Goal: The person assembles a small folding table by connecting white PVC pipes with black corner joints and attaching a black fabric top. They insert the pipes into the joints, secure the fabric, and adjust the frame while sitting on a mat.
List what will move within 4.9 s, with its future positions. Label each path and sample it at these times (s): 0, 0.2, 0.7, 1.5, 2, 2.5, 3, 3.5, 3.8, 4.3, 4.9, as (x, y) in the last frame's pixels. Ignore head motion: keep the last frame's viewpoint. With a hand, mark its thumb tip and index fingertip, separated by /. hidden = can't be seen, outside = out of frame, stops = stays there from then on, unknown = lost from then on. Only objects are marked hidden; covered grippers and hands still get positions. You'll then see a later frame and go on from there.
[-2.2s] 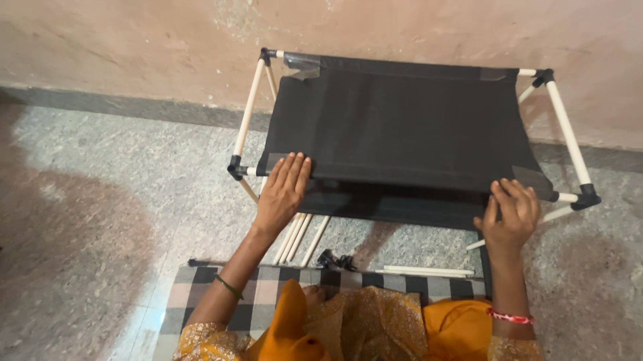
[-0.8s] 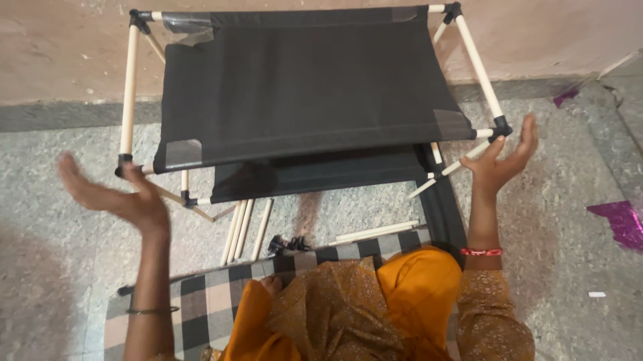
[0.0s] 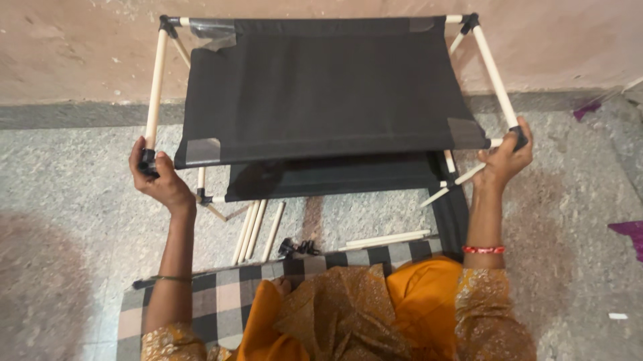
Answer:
black fabric rack with white pipe frame: (327, 90) (328, 92) (335, 109) stops
black corner joint: hidden hidden hidden (318, 242) (374, 216) (493, 199) (549, 132) (543, 129) (543, 126) (408, 211) (341, 241)
white PVC pipe: (256, 229) (256, 229) (256, 229) (256, 229) (256, 229) (256, 229) (256, 229) (256, 229) (256, 229) (256, 229) (265, 217)
white PVC pipe: (248, 232) (248, 232) (248, 232) (248, 232) (248, 232) (248, 232) (248, 232) (248, 232) (248, 232) (248, 232) (259, 218)
white PVC pipe: (242, 234) (242, 234) (242, 234) (242, 234) (242, 234) (242, 234) (242, 234) (242, 234) (242, 234) (242, 234) (255, 219)
left hand: (160, 155)/(139, 139) (164, 154)/(142, 140) (202, 209)/(181, 201) (297, 248)/(296, 245) (289, 252)/(288, 247) (291, 256)/(292, 247) (290, 252)/(290, 245) (289, 252)/(290, 243) (289, 253)/(288, 242) (292, 251)/(289, 244) (272, 242)/(249, 230)
right hand: (510, 133)/(519, 118) (510, 146)/(522, 129) (380, 223)/(377, 217) (320, 245)/(321, 237) (383, 218)/(372, 206) (496, 207)/(503, 190) (539, 136)/(553, 119) (538, 139)/(550, 118) (537, 140)/(554, 123) (413, 223)/(412, 206) (341, 246)/(341, 234)

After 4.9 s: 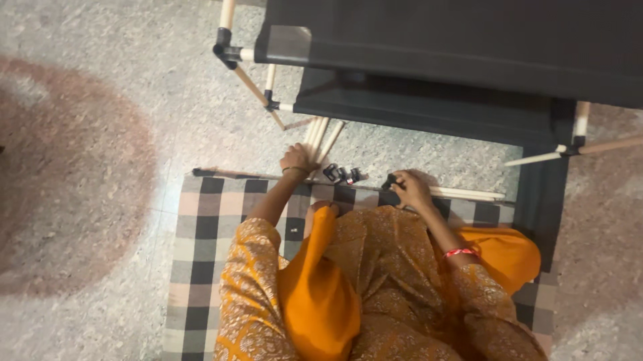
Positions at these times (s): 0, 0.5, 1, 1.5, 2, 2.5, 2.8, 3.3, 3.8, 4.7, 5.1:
white PVC pipe: (329, 143) (334, 154) (338, 157) (460, 171) outside outside outside outside outside outside outside
white PVC pipe: (318, 138) (328, 151) (334, 155) (418, 163) (394, 168) (395, 168) (395, 169) (454, 170) (458, 134) (474, 129) outside
white PVC pipe: (312, 138) (326, 140) (331, 153) (407, 155) (386, 161) (387, 162) (386, 163) (443, 165) (453, 128) (464, 136) outside
white PVC pipe: (307, 138) (321, 139) (329, 151) (399, 156) (378, 159) (379, 160) (379, 161) (439, 159) (450, 126) (460, 124) outside
left hand: (319, 166)/(298, 149) (317, 167)/(309, 151) (324, 171)/(323, 157) (400, 184)/(396, 174) (374, 186)/(373, 177) (376, 186)/(372, 179) (374, 188)/(371, 179) (409, 169)/(406, 158) (403, 117)/(407, 110) (411, 126)/(410, 111) (520, 53)/(519, 42)
right hand: (390, 186)/(393, 174) (390, 184)/(390, 175) (393, 184)/(394, 174) (438, 176)/(435, 170) outside outside outside outside outside outside outside

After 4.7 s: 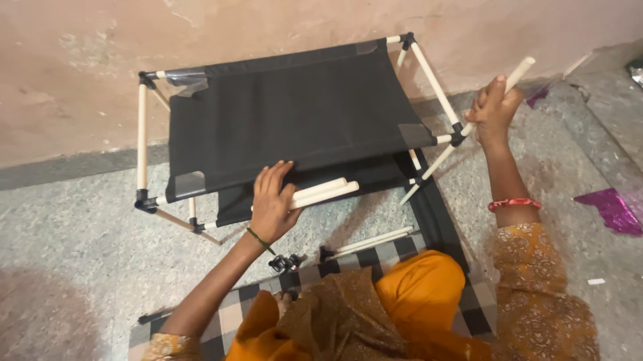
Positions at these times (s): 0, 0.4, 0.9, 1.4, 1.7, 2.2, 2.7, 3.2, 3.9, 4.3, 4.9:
white PVC pipe: (498, 95) (501, 101) (500, 108) (499, 96) (499, 96) (499, 96) (499, 96) (499, 96) (499, 96) (499, 96) hidden
white PVC pipe: (320, 191) (324, 101) (315, 114) (332, 118) (432, 11) outside outside outside outside outside (395, 11)
white PVC pipe: (316, 197) (319, 106) (308, 102) (335, 112) (309, 161) (301, 179) (302, 178) (303, 178) (307, 179) (301, 176) (96, 35)
white PVC pipe: (306, 192) (310, 111) (299, 89) (324, 97) (308, 159) (296, 175) (296, 174) (296, 175) (299, 177) (294, 171) (115, 41)
left hand: (300, 200)/(294, 191) (317, 146)/(318, 139) (325, 135)/(327, 132) (344, 139)/(336, 134) (311, 167)/(303, 156) (292, 175)/(296, 162) (292, 172)/(296, 160) (292, 171)/(294, 161) (295, 173)/(296, 163) (295, 172)/(298, 156) (142, 57)/(139, 52)
right hand: (501, 75)/(492, 97) (499, 81)/(493, 102) (499, 87)/(495, 116) (345, 161)/(342, 147) (400, 46)/(407, 35) (419, 9)/(422, 6) (418, 10)/(419, 5) (414, 9)/(420, 9) outside outside (375, 149)/(372, 123)

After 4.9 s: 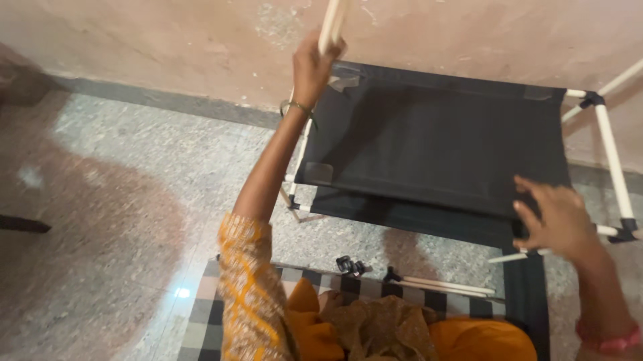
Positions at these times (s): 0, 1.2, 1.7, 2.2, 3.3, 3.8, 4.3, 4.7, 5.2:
white PVC pipe: (337, 25) (299, 19) (306, 49) stops
white PVC pipe: (328, 27) (301, 11) (277, 28) (242, 128) (257, 145) (243, 146) (231, 155) (234, 146) (240, 144)
left hand: (341, 47)/(341, 42) (310, 28)/(295, 26) (276, 37)/(280, 28) (236, 129)/(256, 139) (250, 154)/(268, 156) (257, 132)/(260, 150) (249, 151)/(241, 171) (238, 147)/(245, 156) (237, 148)/(250, 152)
right hand: (516, 209)/(522, 180) (504, 222)/(519, 211) (508, 221)/(516, 209) (518, 225)/(525, 213) (516, 219)/(521, 211) outside outside outside outside

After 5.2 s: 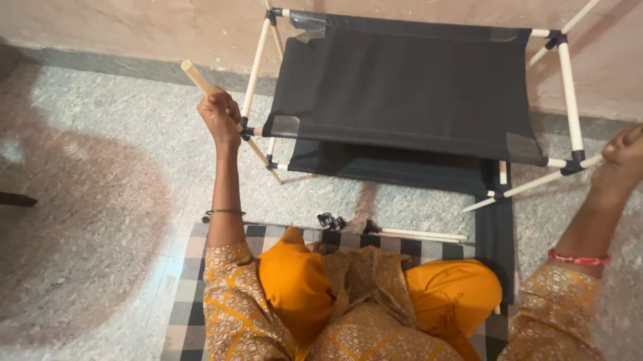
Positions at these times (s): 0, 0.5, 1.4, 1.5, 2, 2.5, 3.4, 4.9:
white PVC pipe: (618, 148) (627, 140) outside stops
white PVC pipe: (583, 15) (583, 15) outside outside outside outside hidden hidden
white PVC pipe: (268, 4) (268, 4) outside outside outside outside hidden hidden
left hand: (210, 99)/(225, 106) (216, 86)/(226, 90) outside outside outside outside (425, 173)/(448, 165) (346, 232)/(347, 220)
right hand: (611, 142)/(631, 148) (640, 121)/(637, 132) outside outside outside outside (376, 233)/(371, 225) (381, 228)/(386, 216)

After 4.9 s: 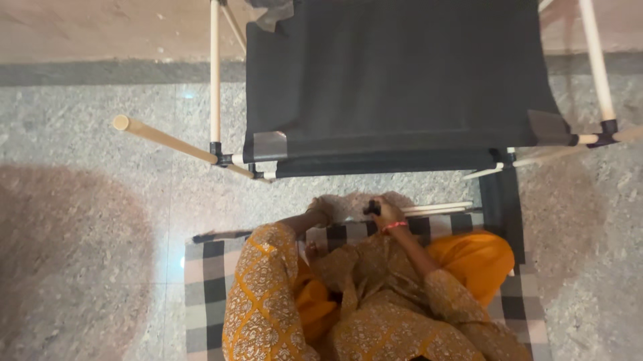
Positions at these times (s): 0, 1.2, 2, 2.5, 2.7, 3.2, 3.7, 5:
black corner joint: (373, 209) (503, 99) (513, 145) (510, 147) (559, 150) outside outside outside
bunch of black corner joints: hidden (425, 111) (398, 86) stops
left hand: (334, 222)/(333, 208) (418, 108)/(419, 76) (488, 139)/(507, 111) (489, 144)/(512, 111) (486, 154)/(505, 97) (422, 161)/(456, 114) (420, 159)/(456, 116) (417, 155)/(455, 116)
right hand: (371, 213)/(375, 199) (522, 78)/(482, 71) (501, 146)/(516, 117) (493, 154)/(514, 123) (544, 148)/(574, 118) outside outside outside

